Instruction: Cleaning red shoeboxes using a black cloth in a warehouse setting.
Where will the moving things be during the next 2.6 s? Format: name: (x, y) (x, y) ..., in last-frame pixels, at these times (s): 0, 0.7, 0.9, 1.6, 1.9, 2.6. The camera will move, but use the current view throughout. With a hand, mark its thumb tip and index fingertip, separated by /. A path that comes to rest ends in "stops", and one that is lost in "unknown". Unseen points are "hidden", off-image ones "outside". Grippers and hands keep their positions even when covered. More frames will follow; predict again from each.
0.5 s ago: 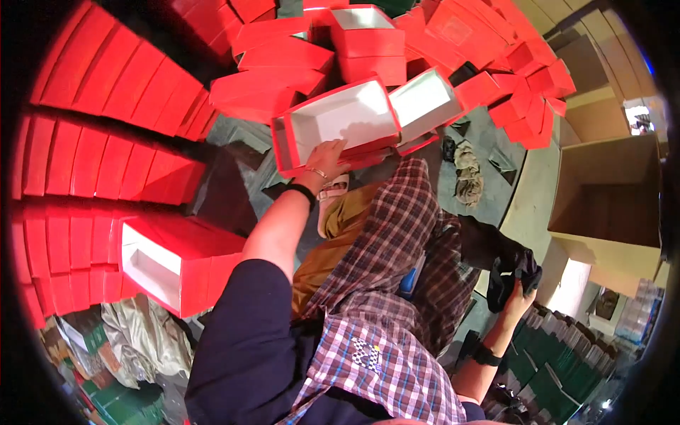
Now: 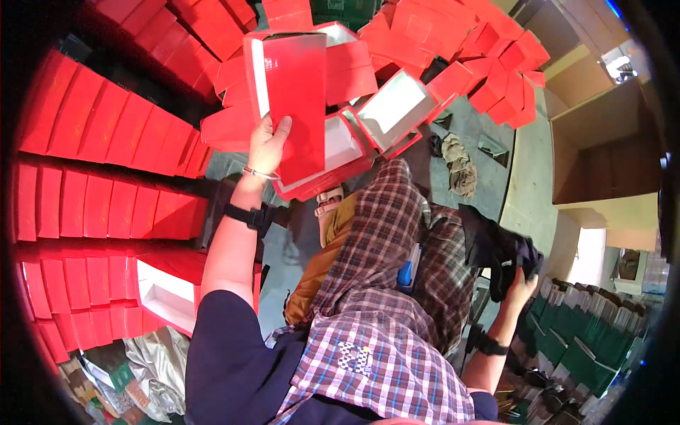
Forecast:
red shoebox: (289, 104) (475, 157) (468, 157) (444, 151) (434, 148) (391, 148)
black cloth: (501, 251) (523, 215) (551, 199) (538, 196) (538, 176) (488, 214)
left hand: (290, 117)/(293, 108) (424, 198)/(426, 186) (417, 205)/(419, 194) (412, 204)/(416, 185) (378, 93)/(393, 80) (356, 142)/(379, 134)
right hand: (519, 263)/(528, 253) (529, 204)/(541, 189) (542, 205)/(560, 182) (545, 180)/(551, 161) (527, 182)/(555, 158) (446, 240)/(484, 214)

